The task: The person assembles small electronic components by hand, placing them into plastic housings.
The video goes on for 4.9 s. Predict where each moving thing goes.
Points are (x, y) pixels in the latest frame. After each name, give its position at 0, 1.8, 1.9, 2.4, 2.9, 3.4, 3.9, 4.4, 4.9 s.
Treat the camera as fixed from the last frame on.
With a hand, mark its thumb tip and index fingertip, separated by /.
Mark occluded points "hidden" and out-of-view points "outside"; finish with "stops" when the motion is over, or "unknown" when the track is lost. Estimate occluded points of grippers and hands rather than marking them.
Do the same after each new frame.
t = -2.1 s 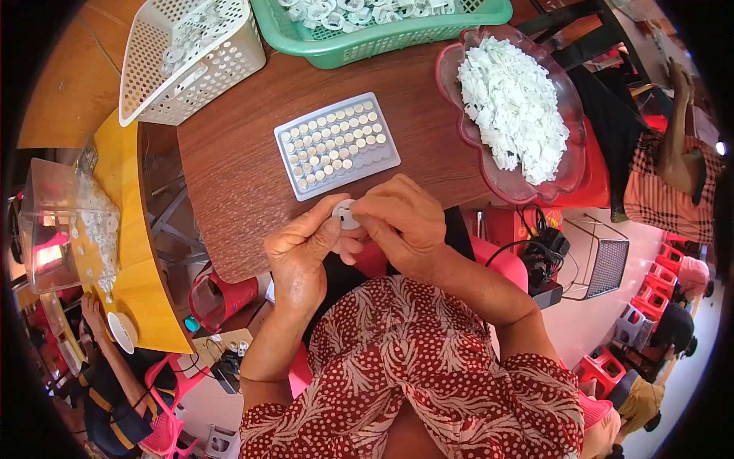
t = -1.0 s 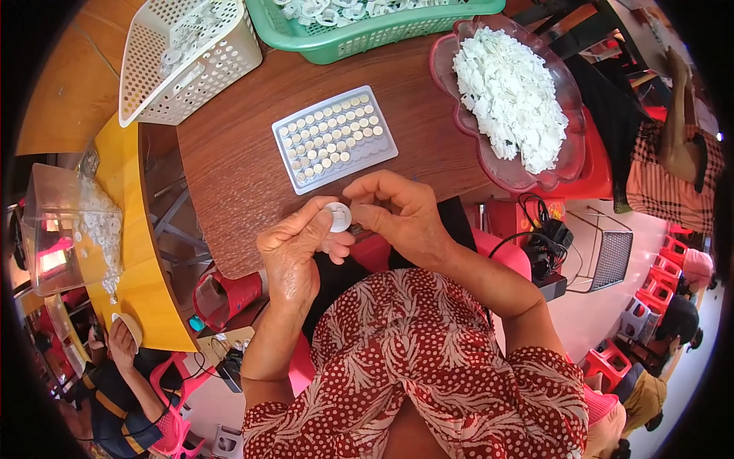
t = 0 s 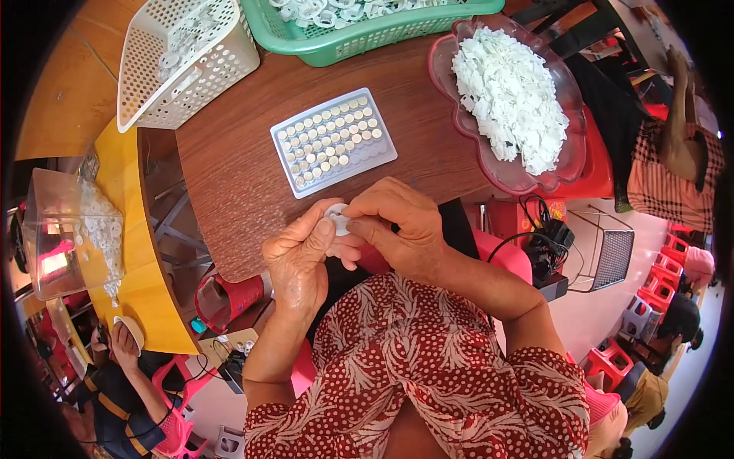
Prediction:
round white plastic housing: (337, 218) (342, 220) (344, 221) (342, 218) (334, 213) (164, 47) hidden hidden hidden
round white plastic housing: hidden hidden hidden hidden hidden hidden hidden (316, 123) (329, 201)
left hand: (328, 218)/(337, 201) (337, 229)/(338, 198) (335, 227)/(338, 198) (333, 216)/(338, 193) (327, 211)/(327, 192) (151, 60)/(138, 49) (251, 131)/(238, 98) (291, 147)/(309, 123) (318, 214)/(320, 184)
right hand: (358, 220)/(354, 210) (352, 215)/(356, 212) (352, 216)/(355, 212) (350, 208)/(353, 206) (342, 204)/(344, 203) (384, 7)/(381, 2) (356, 22)/(354, 19) (361, 147)/(333, 123) (353, 221)/(343, 199)

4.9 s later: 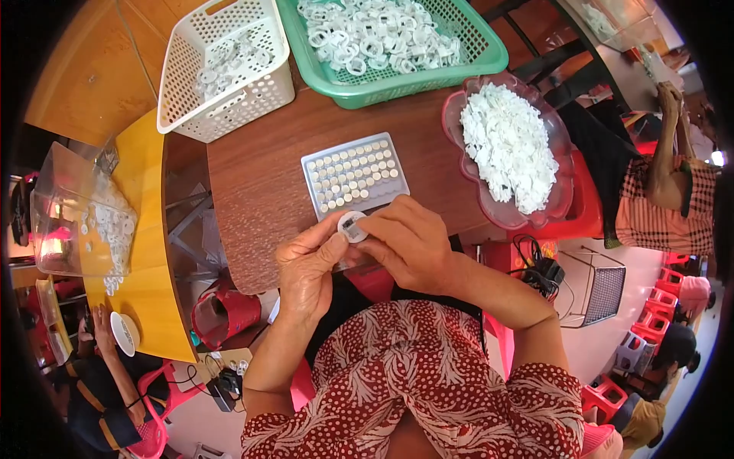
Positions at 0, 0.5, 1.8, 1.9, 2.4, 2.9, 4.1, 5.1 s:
round white plastic housing: (352, 226) (357, 239) (346, 240) (347, 238) (345, 235) (344, 233) (353, 238) (356, 244)
silver button cell battery: (365, 193) (365, 193) hidden hidden hidden hidden (355, 235) hidden
left hand: (341, 237)/(343, 211) (344, 244)/(347, 222) (326, 235)/(346, 226) (325, 233)/(345, 224) (323, 229)/(344, 220) (321, 227)/(342, 218) (338, 237)/(353, 227) (345, 242)/(355, 231)
right hand: (372, 244)/(367, 224) (373, 245)/(368, 227) (376, 196)/(374, 189) (375, 196)/(372, 192) (370, 192)/(372, 188) (376, 197)/(376, 194) (369, 237)/(365, 228) (372, 241)/(371, 235)

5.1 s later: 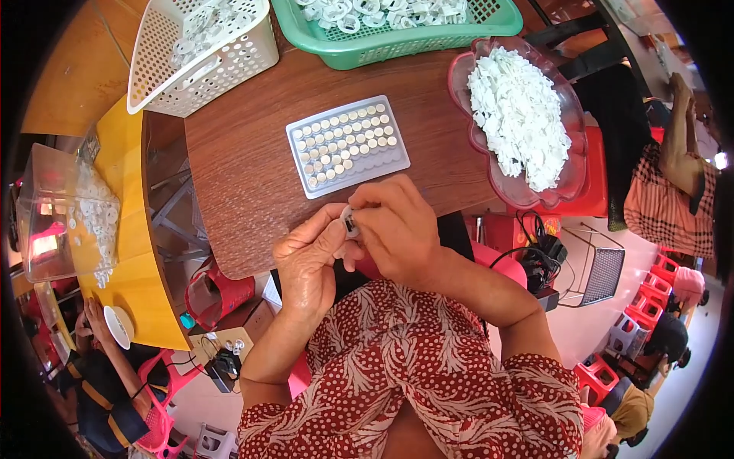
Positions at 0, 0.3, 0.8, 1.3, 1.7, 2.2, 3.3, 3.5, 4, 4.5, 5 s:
round white plastic housing: (349, 223) (350, 222) (347, 219) (327, 211) (328, 212) (340, 217) (349, 227) (350, 227) (350, 227) (349, 222) (347, 217)
silver button cell battery: (347, 164) (347, 164) (347, 164) (347, 179) (347, 193) (347, 212) hidden hidden hidden hidden hidden
left hand: (337, 221)/(348, 206) (337, 220)/(351, 207) (335, 219)/(347, 207) (309, 211)/(325, 197) (307, 211)/(326, 197) (321, 216)/(338, 200) (339, 226)/(352, 220) (339, 226)/(353, 219) (340, 228)/(355, 219) (336, 220)/(354, 212) (338, 218)/(353, 205)
right hand: (367, 219)/(365, 214) (365, 219)/(372, 215) (353, 214)/(358, 206) (365, 171)/(354, 165) (361, 171)/(362, 171) (358, 210)/(361, 203) (366, 235)/(364, 221) (364, 235)/(360, 222) (363, 225)/(359, 217) (357, 214)/(361, 208) (356, 212)/(357, 203)

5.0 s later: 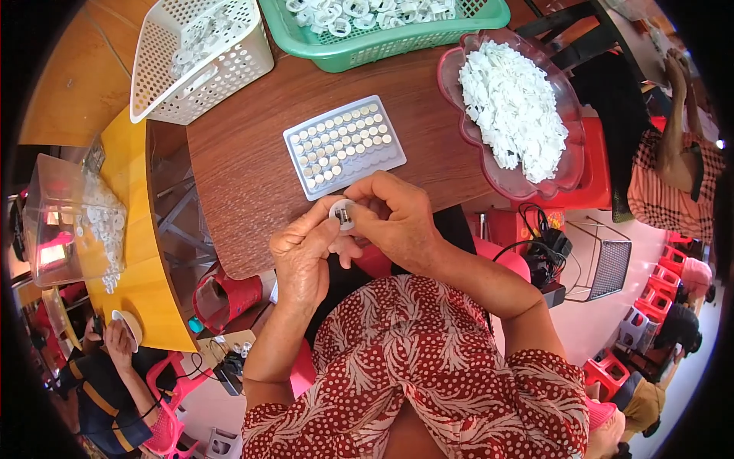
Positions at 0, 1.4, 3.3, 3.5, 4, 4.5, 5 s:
round white plastic housing: (343, 215) (338, 215) (340, 228) (341, 230) (345, 226) stops
left hand: (334, 216)/(349, 203) (333, 214)/(337, 196) (335, 236)/(335, 207) (338, 238)/(336, 210) (338, 234)/(338, 206) (335, 230)/(337, 208) (340, 227)/(341, 206)
right hand: (352, 210)/(353, 201) (355, 210)/(350, 199) (357, 225)/(356, 205) (355, 229)/(355, 210) (355, 225)/(355, 206) (352, 226)/(351, 212) (354, 220)/(358, 212)

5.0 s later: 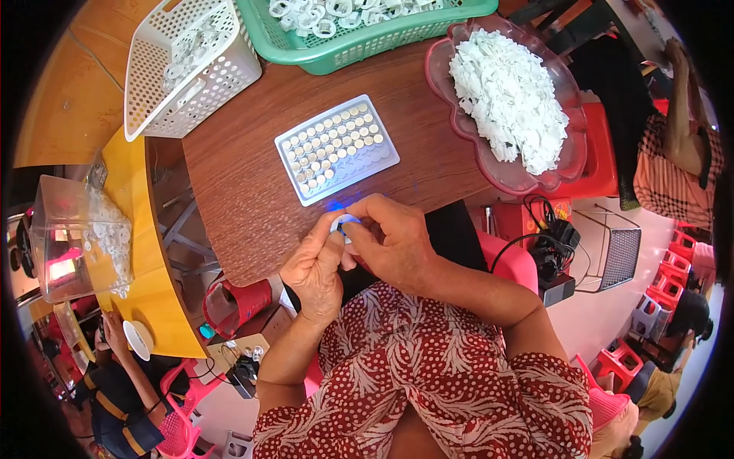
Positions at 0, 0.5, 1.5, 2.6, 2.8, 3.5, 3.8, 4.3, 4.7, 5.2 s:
left hand: (337, 231)/(337, 210) (335, 227)/(337, 205) (325, 221)/(335, 207) (323, 223)/(329, 211) (323, 224)/(329, 210) (326, 236)/(333, 213) (329, 235)/(332, 213) stops
right hand: (351, 223)/(354, 215) (347, 217)/(355, 218) (344, 218)/(345, 221) (344, 221)/(344, 223) (345, 221)/(345, 222) (347, 224)/(348, 222) (346, 228)/(349, 223) (346, 236)/(359, 230) (343, 232)/(348, 228) (354, 233)/(361, 232)

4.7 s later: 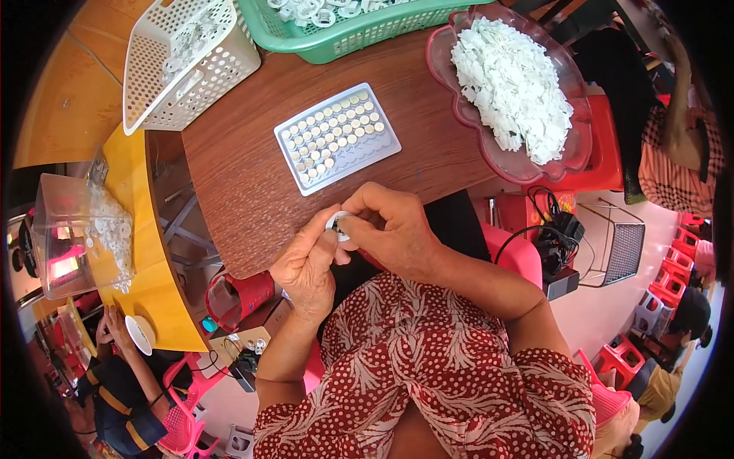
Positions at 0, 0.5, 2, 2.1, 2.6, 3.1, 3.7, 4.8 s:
round white plastic housing: (338, 226) (344, 225) (339, 231) (338, 231) (342, 231) (352, 228) (352, 218) (338, 221)
left hand: (328, 230)/(329, 207) (334, 228)/(335, 207) (329, 235)/(327, 211) (330, 234)/(328, 212) (333, 234)/(331, 213) (341, 230)/(343, 207) (344, 220)/(346, 199) (326, 223)/(330, 202)
right hand: (344, 222)/(349, 218) (355, 223)/(362, 222) (348, 227)/(348, 219) (349, 227)/(349, 219) (351, 228)/(352, 221) (356, 222)/(358, 217) (356, 211)/(364, 211) (340, 216)/(346, 214)

